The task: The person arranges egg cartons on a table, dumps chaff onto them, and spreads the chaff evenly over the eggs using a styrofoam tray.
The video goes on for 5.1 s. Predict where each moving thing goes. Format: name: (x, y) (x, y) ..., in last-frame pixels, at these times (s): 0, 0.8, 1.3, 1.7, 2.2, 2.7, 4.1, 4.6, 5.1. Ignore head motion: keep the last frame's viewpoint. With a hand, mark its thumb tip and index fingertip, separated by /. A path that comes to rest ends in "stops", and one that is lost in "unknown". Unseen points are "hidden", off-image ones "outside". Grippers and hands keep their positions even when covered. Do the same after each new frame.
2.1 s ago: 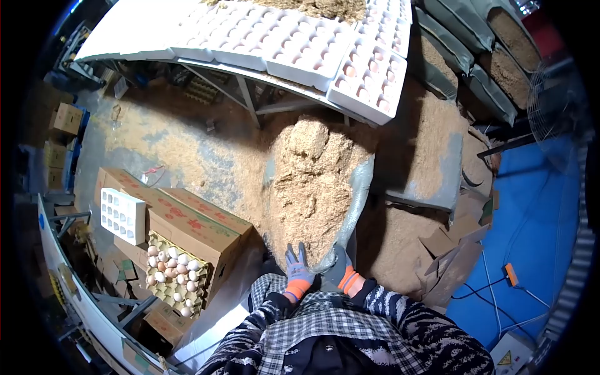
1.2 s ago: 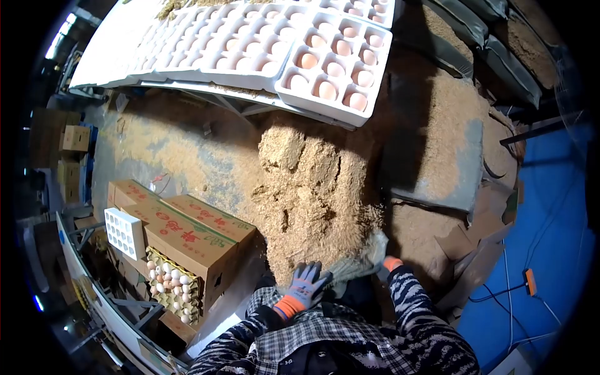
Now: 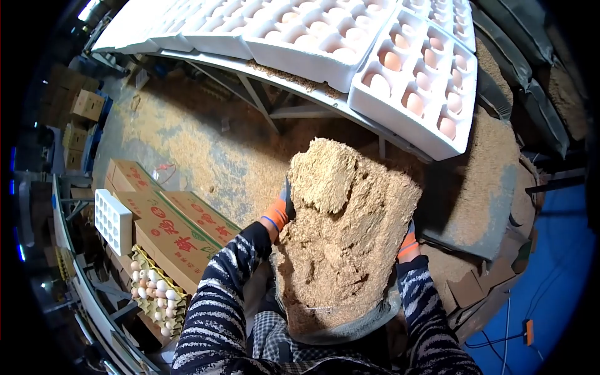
lumpy block of chaff: (349, 206) (348, 193) (303, 129) hidden hidden hidden hidden hidden hidden
block of chaff: hidden hidden hidden (336, 218) (336, 218) (340, 205) (280, 193) hidden hidden
left hand: (297, 177)/(312, 175) (266, 207)/(287, 195) (157, 188)/(184, 153) (109, 53)/(143, 53) (266, 190)/(270, 194) (296, 158)/(309, 165) (204, 211)/(227, 197) unknown
right hand: (407, 211)/(392, 203) (414, 231)/(398, 217) (444, 196)/(418, 169) outside (391, 203)/(385, 199) (392, 185)/(386, 177) (326, 208)/(331, 184) unknown

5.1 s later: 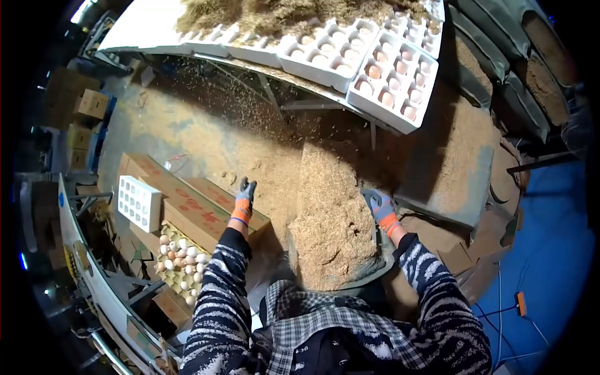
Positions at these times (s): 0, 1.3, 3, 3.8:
block of chaff: (330, 202) (328, 183) outside hidden
left hand: (254, 180)/(246, 176) (296, 150)/(302, 152) (176, 35)/(176, 15) (299, 231)/(300, 233)
right hand: (367, 196)/(362, 189) (354, 156)/(351, 153) unknown

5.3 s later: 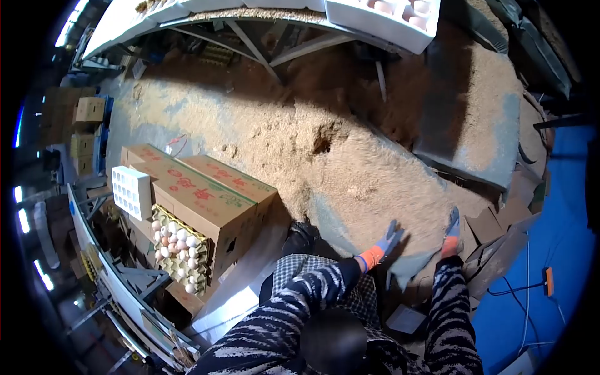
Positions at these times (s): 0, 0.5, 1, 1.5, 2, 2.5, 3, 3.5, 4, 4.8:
white styrofoam tray: (131, 192) (131, 192) (131, 192) (131, 192) (131, 192) (131, 192) (131, 192) (131, 192) (128, 190) (114, 60)
grey-green woven chaff sack: (384, 211) (377, 196) (377, 196) (377, 196) (377, 196) hidden hidden hidden hidden hidden
square slab of chaff: hidden (317, 125) (327, 121) (334, 128) (307, 171) (251, 111) outside stops
left hand: (397, 240)/(397, 224) (288, 170)/(287, 161) (301, 121)/(299, 120) (307, 132)/(308, 116) (284, 182)/(280, 179) (156, 149)/(168, 136) (101, 96)/(102, 82) (143, 235)/(136, 226) (149, 212)/(135, 209) (100, 160)/(88, 141)
right hand: (452, 214)/(449, 206) (361, 170)/(367, 154) (349, 109)/(351, 109) (348, 117)/(351, 120) (319, 170)/(329, 154) (189, 107)/(210, 65) unknown

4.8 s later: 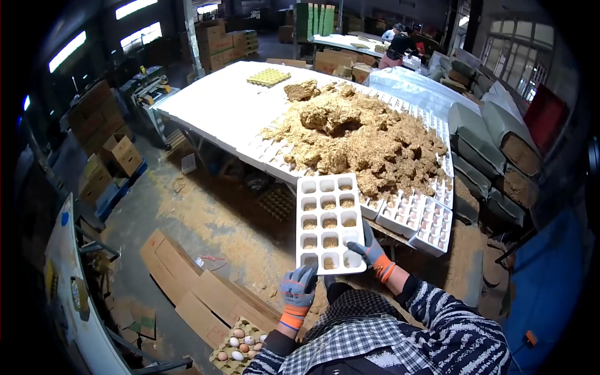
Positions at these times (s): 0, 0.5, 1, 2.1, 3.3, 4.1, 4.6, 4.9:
white styrofoam tray: (329, 223) (390, 140) (392, 135) (253, 122) stops
yellow pulp egg tray: (268, 78) (268, 78) (268, 78) (268, 78) (226, 103) (213, 108) (206, 114) (202, 116)
pale egg: hidden hidden hidden hidden (226, 71) (221, 77) (229, 96) (225, 94)
pale egg: hidden hidden hidden hidden (231, 69) (224, 78) (224, 89) (224, 97)
left hand: (313, 282)/(313, 267) (290, 229)/(283, 210) (257, 225)/(251, 210) (195, 120)/(197, 114) (215, 74)/(218, 67) (222, 77)/(227, 75) (226, 98)/(235, 93) (221, 95)/(231, 90)
right hand: (348, 244)/(356, 221) (403, 151)/(415, 138) (372, 138)/(386, 126) (239, 88)/(240, 83) (219, 95)/(215, 91) (198, 106)/(198, 101) (189, 113)/(192, 108) (182, 116)/(186, 109)

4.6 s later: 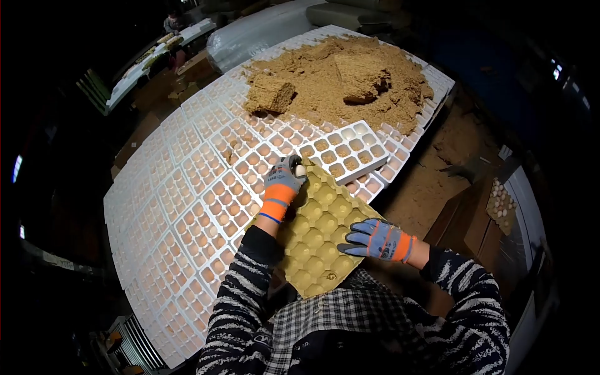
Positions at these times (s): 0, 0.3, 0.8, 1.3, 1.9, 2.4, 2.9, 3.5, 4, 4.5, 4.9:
white styrofoam tray: (343, 153) (343, 153) (343, 153) (343, 153) (343, 153) (343, 153) (342, 153) (350, 147) (437, 99) (367, 74) (296, 81)
yellow pulp egg tray: (319, 230) (338, 231) (294, 237) (231, 281) (156, 370) (134, 346) (138, 341) stops
square slab of chaff: (362, 78) (362, 78) (362, 78) (362, 78) (362, 78) (362, 78) (362, 78) (362, 78) (362, 78) (336, 81) hidden
pale egg: (299, 171) (318, 166) (233, 222) (181, 277) outside hidden hidden hidden hidden hidden hidden
pale egg: (302, 168) (329, 169) (273, 180) (186, 247) (121, 364) hidden hidden hidden hidden hidden hidden
left hand: (304, 177)/(296, 158) (321, 172)/(311, 154) (242, 227)/(223, 201) (221, 319)/(204, 319) outside (142, 351)/(140, 353) (218, 294)/(200, 279) (271, 249)/(258, 234) (286, 231)/(270, 215) (310, 214)/(291, 204) (310, 214)/(293, 202)
right hand: (362, 247)/(341, 245) (380, 258)/(360, 252) (345, 248)/(327, 249) (276, 277)/(262, 284) (206, 326)/(189, 328) (239, 304)/(220, 297) (328, 203)/(319, 175) (364, 169)/(352, 145) (424, 100)/(431, 81) (361, 77)/(365, 69) (310, 100)/(310, 89)

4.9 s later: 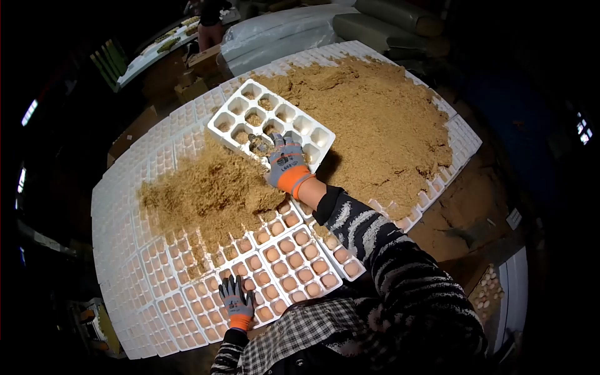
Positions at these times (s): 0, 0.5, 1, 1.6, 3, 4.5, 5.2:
white styrofoam tray: (272, 129) (450, 177) (348, 155) (342, 153) (346, 112) (291, 146) (204, 219)
left hand: (252, 293)/(238, 277) (254, 293)/(239, 276) (254, 292)/(236, 276) (278, 282)/(269, 258) (322, 218)/(319, 197) (278, 251)/(274, 240) (153, 317)/(143, 308)
right hand: (270, 176)/(277, 156) (433, 178)/(447, 173) (322, 170)/(326, 158) (321, 187)/(324, 166) (341, 130)/(334, 115) (275, 168)/(273, 151) (190, 262)/(188, 250)

